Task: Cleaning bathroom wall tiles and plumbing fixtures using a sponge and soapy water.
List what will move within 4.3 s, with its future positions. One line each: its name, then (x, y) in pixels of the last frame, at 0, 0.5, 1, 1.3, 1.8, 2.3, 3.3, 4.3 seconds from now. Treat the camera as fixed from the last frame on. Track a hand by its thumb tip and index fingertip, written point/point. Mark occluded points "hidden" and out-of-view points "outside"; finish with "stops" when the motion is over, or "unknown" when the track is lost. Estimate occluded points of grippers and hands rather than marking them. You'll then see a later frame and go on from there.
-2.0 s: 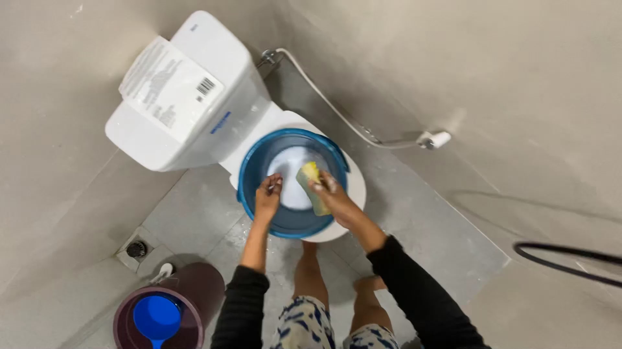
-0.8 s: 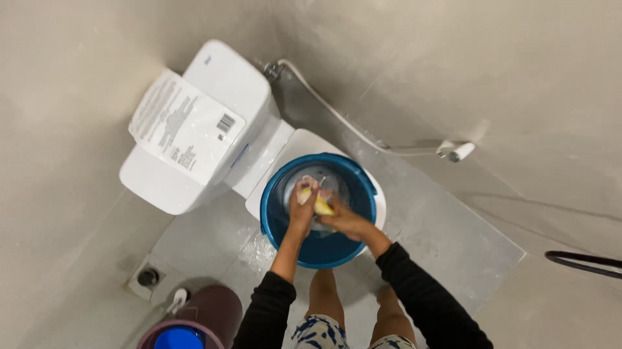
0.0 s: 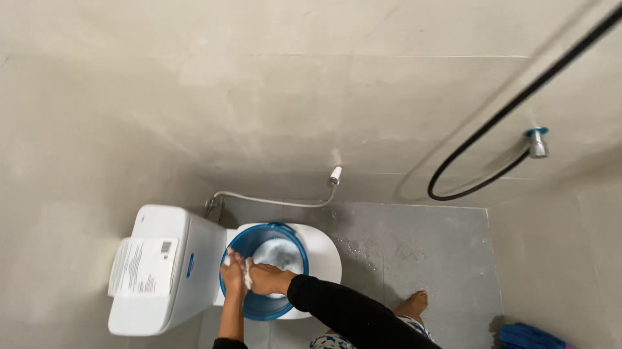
yellow and green sponge: (247, 272) (313, 195) (605, 39) (568, 68) outside outside outside outside
left hand: (231, 246)/(241, 259) (291, 172)/(295, 170) (578, 59)/(582, 44) (537, 84)/(557, 71) (603, 38)/outside (550, 70)/(596, 40) (585, 77)/outside (617, 72)/outside
right hand: (252, 286)/(252, 264) (317, 203)/(308, 181) (581, 71)/(583, 41) (544, 88)/(551, 77) outside outside outside outside

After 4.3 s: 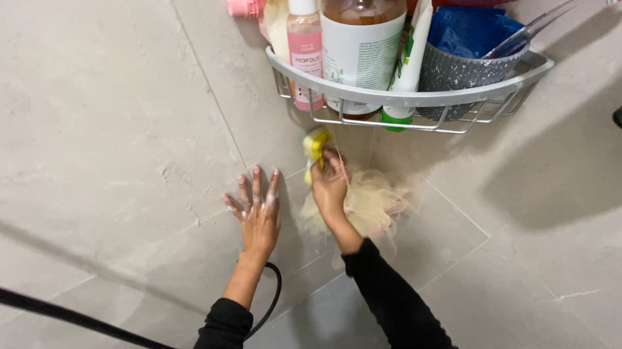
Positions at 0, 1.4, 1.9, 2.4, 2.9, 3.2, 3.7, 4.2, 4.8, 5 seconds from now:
yellow and green sponge: (316, 153) (328, 237) outside outside outside outside outside outside outside outside
pale yellow mesh bath loofah: (362, 207) (276, 202) outside outside outside outside outside outside outside hidden
left hand: (275, 200)/(276, 175) (295, 263)/(283, 225) outside outside outside outside outside outside outside outside
right hand: (314, 164)/(322, 152) (344, 241)/(329, 213) outside outside outside outside outside outside outside outside

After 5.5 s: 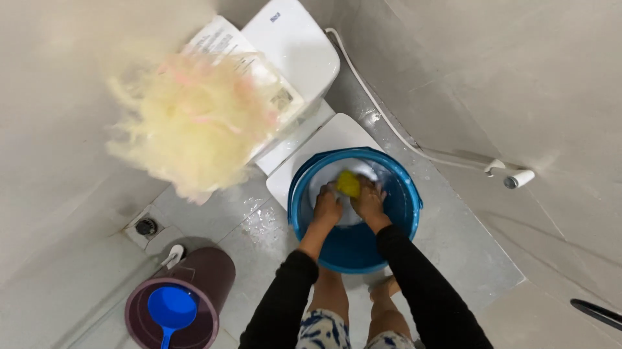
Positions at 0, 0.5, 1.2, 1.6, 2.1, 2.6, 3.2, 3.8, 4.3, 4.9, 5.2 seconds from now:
yellow and green sponge: (349, 184) (345, 186) (350, 207) (362, 208) (362, 179) (529, 234) outside outside outside outside outside
left hand: (343, 198)/(340, 183) (338, 197)/(338, 183) (338, 214)/(342, 199) (347, 209)/(349, 207) (348, 187)/(355, 166) (506, 259)/(571, 227) outside outside outside outside outside
right hand: (350, 197)/(357, 175) (350, 200)/(348, 180) (355, 227)/(348, 198) (370, 225)/(362, 210) (368, 192)/(369, 160) (517, 262)/(570, 227) outside outside outside outside outside

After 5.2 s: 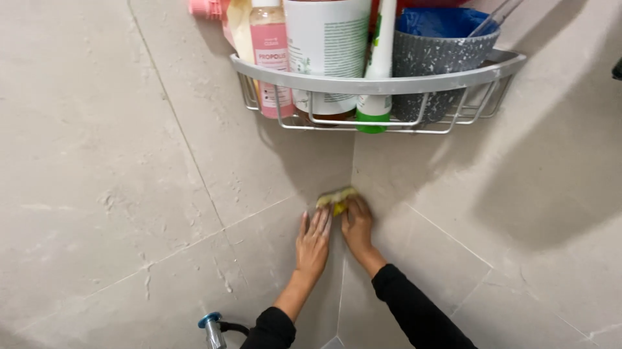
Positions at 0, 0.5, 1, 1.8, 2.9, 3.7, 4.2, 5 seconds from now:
yellow and green sponge: (336, 201) (336, 183) (311, 245) (234, 278) (305, 274) (237, 318) (300, 281) (322, 269)
left hand: (323, 231)/(329, 208) (322, 202)/(327, 179) (295, 265)/(306, 246) (207, 321)/(200, 292) (216, 318)/(204, 289) outside/(172, 323) (211, 346)/(175, 313) (232, 328)/(181, 306)
right hand: (345, 209)/(346, 199) (341, 182)/(339, 177) (316, 259)/(318, 240) (236, 299)/(235, 292) (297, 287)/(300, 282) (229, 340)/(234, 330) (298, 290)/(301, 287) (318, 279)/(324, 274)

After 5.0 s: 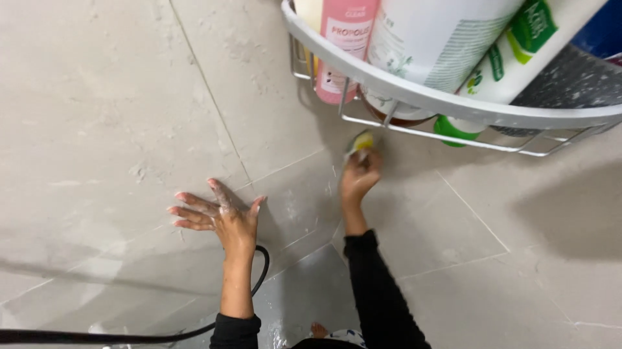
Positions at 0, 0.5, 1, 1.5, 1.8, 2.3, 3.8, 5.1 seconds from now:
yellow and green sponge: (362, 145) (373, 145) (336, 165) (314, 185) (356, 161) (285, 201) (379, 162) (230, 248)
left hand: (266, 200)/(211, 182) (271, 203)/(213, 191) (268, 200)/(213, 184) (272, 201)/(217, 182) (272, 199)/(221, 182) (270, 199)/(216, 185) (301, 200)/(300, 180) (216, 259)/(207, 237)
right hand: (356, 155)/(364, 150) (371, 145)/(375, 141) (333, 173)/(338, 170) (314, 192)/(321, 191) (354, 167)/(357, 165) (275, 211)/(280, 210) (373, 167)/(379, 163) (229, 253)/(233, 249)

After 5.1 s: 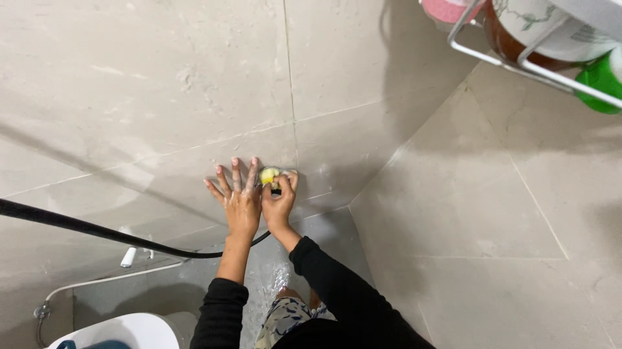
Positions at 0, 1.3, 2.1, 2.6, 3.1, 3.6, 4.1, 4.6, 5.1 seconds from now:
yellow and green sponge: (276, 177) (211, 182) (119, 182) (178, 197) (195, 213) (137, 172) (159, 196) (146, 199) outside
left hand: (260, 186)/(257, 161) (160, 253)/(129, 223) (151, 265)/(118, 240) (142, 270)/(108, 245) (141, 262)/(110, 243) (125, 256)/(89, 237) (145, 241)/(119, 226) (166, 218)/(100, 219) (178, 197)/(106, 201)
right hand: (275, 182)/(280, 179) (208, 186)/(214, 191) (108, 196)/(105, 195) (169, 207)/(172, 207) (187, 221)/(184, 219) (133, 190)/(131, 187) (154, 209)/(151, 206) (145, 213)/(140, 212) (21, 179)/outside

